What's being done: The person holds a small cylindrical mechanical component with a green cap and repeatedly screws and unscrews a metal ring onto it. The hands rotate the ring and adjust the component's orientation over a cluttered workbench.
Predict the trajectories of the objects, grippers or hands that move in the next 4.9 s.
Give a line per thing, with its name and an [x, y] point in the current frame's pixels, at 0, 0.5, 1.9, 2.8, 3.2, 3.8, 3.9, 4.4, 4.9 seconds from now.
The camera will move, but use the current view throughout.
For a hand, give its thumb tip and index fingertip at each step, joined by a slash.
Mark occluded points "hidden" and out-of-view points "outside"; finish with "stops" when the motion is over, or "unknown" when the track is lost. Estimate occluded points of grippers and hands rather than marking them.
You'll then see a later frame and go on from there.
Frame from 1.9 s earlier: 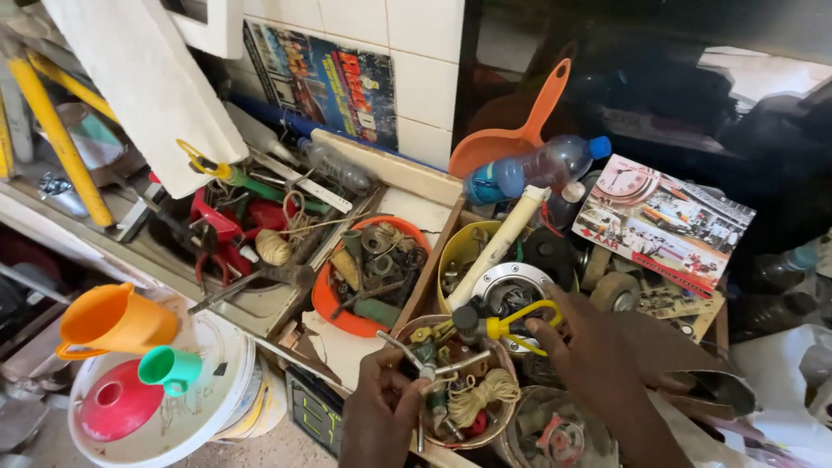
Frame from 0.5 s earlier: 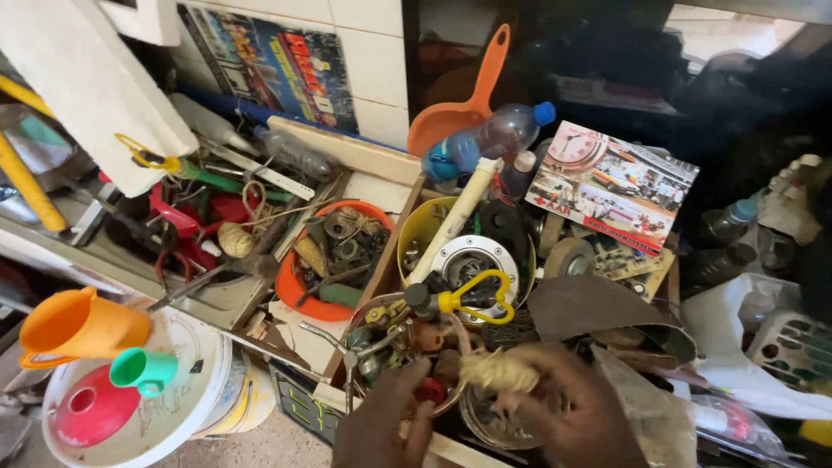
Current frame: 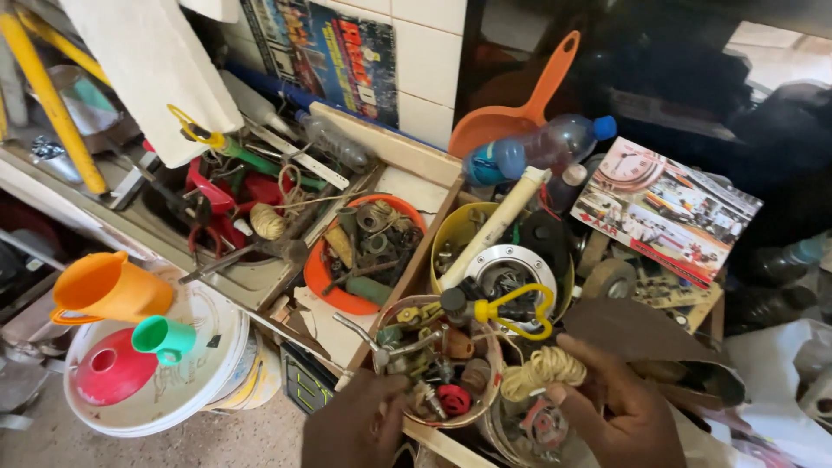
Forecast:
threaded metal cylinder with green cap and rings: [430, 399] hidden hidden [517, 389] [524, 395] [539, 420] [533, 422] [533, 409] [553, 420]
bundle of beige twine: [542, 373] [556, 378] [506, 342] stops
left hand: [403, 399]/[410, 387] [421, 416]/[418, 420] [476, 392]/[505, 381] [516, 390]/[520, 371] [509, 360]/[520, 375] [553, 429]/[563, 396] [554, 430]/[554, 407] [578, 409]/[542, 403] [544, 387]/[520, 436]
right hand: [555, 383]/[560, 337] [567, 396]/[577, 363] [532, 388]/[527, 359] [537, 394]/[521, 372] [534, 408]/[527, 382] [570, 381]/[556, 442] [552, 393]/[521, 392] [579, 403]/[553, 409] [578, 423]/[542, 410]

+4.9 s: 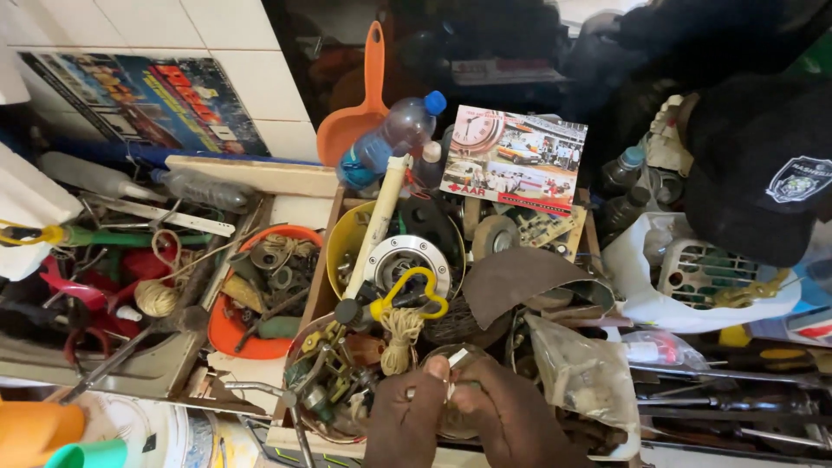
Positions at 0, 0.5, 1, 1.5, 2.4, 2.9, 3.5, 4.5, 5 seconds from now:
threaded metal cylinder with green cap and rings: [450, 389] [448, 397] [444, 393] [445, 392] [448, 388] [453, 397] [447, 395] [433, 405] [430, 411]
left hand: [442, 359]/[432, 414] [428, 370]/[434, 400] [426, 379]/[432, 374] [409, 377]/[436, 373] [433, 392]/[447, 358] [447, 410]/[451, 370] [443, 402]/[445, 363] [437, 411]/[442, 372] [431, 400]/[433, 385]
right hand: [459, 385]/[439, 383] [444, 404]/[433, 376] [445, 399]/[432, 375] [449, 411]/[442, 375] [457, 398]/[449, 367] [460, 395]/[451, 376] [458, 400]/[448, 373] [471, 408]/[454, 382] [473, 401]/[458, 384]

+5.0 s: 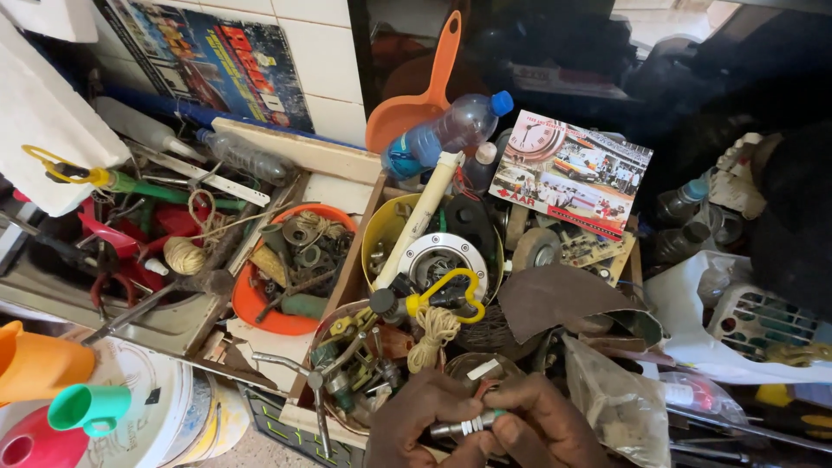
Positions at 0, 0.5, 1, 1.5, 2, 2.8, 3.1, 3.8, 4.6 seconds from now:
threaded metal cylinder with green cap and rings: [468, 425] [474, 412] [481, 409] [480, 405] [483, 411] [479, 403] [479, 405] [479, 401] [483, 397]
left hand: [479, 416]/[483, 400] [490, 415]/[484, 369] [482, 407]/[489, 380] [480, 421]/[476, 384] [482, 425]/[483, 390] [479, 416]/[473, 381] [481, 418]/[476, 382] [480, 416]/[476, 378] [481, 410]/[478, 374]
right hand: [508, 421]/[492, 400] [517, 408]/[497, 386] [517, 407]/[506, 395] [509, 407]/[491, 388] [518, 401]/[496, 422] [503, 408]/[486, 387] [513, 384]/[505, 420] [501, 416]/[488, 382] [498, 412]/[494, 386]

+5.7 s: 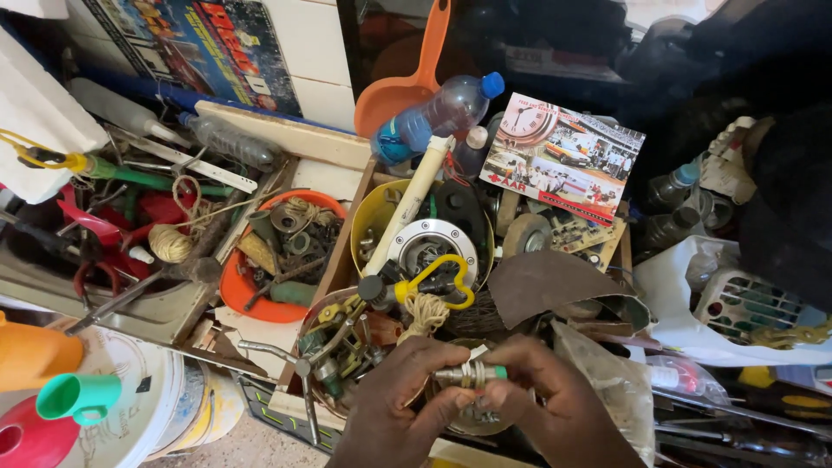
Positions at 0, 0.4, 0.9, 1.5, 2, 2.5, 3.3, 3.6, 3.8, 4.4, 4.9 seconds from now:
threaded metal cylinder with green cap and rings: [472, 374] [470, 373] [464, 378] [466, 385] [472, 384] [470, 382] [479, 397] [474, 395] [468, 386] [469, 384] [469, 376]
left hand: [468, 385]/[469, 353] [466, 381]/[469, 355] [469, 386]/[469, 356] [474, 382]/[478, 363] [479, 394]/[483, 363] [476, 387]/[477, 359] [491, 406]/[494, 371] [481, 401]/[487, 366] [473, 389]/[480, 363] [466, 396]/[475, 361] [468, 391]/[474, 357]
right hand: [490, 387]/[483, 371] [491, 378]/[477, 373] [518, 353]/[493, 405] [490, 381]/[472, 376] [498, 371]/[496, 422] [505, 387]/[471, 371] [509, 377]/[476, 393] [507, 366]/[522, 422] [502, 367]/[489, 405] [497, 386]/[466, 369] [493, 378]/[473, 364]

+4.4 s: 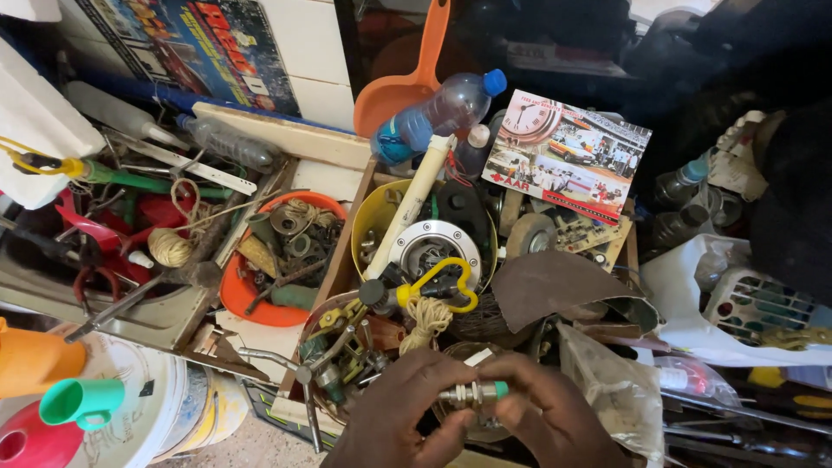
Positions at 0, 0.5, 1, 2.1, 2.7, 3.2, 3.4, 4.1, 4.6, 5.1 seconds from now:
threaded metal cylinder with green cap and rings: [473, 393] [474, 384] [476, 374] [476, 380] [478, 379] [476, 375] [479, 378] [482, 370] stops
left hand: [471, 406]/[479, 369] [472, 400]/[478, 365] [477, 392]/[480, 350] [478, 396]/[477, 362] [479, 396]/[477, 361] [475, 390]/[473, 355] [483, 398]/[478, 360] [477, 388]/[468, 347] [475, 386]/[469, 359] [478, 383]/[481, 354]
right hand: [502, 395]/[470, 375] [497, 385]/[477, 370] [490, 386]/[484, 362] [491, 397]/[492, 377] [490, 394]/[489, 367] [506, 373]/[488, 367] [513, 371]/[495, 369] [518, 369]/[498, 357] stops

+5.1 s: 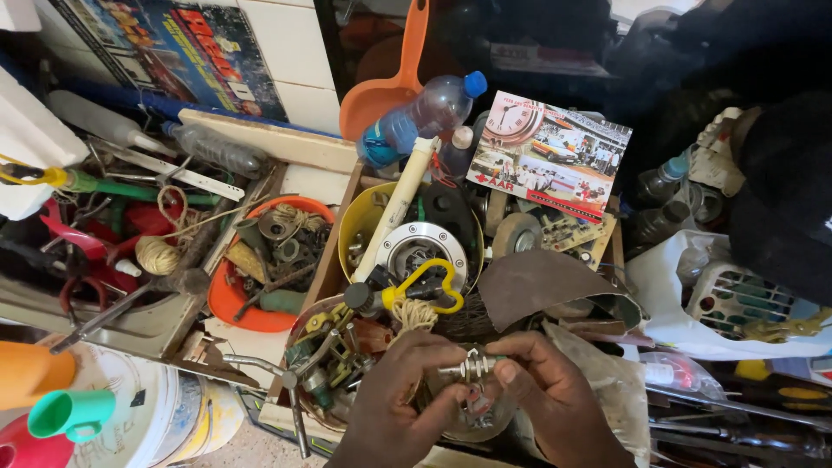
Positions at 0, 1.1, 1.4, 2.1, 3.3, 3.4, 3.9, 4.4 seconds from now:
left hand: [463, 384]/[465, 355] [439, 358]/[426, 399] [469, 386]/[473, 355] [466, 375]/[462, 349] [462, 385]/[471, 375] [467, 383]/[466, 348] [474, 377]/[463, 358] [466, 384]/[460, 355]

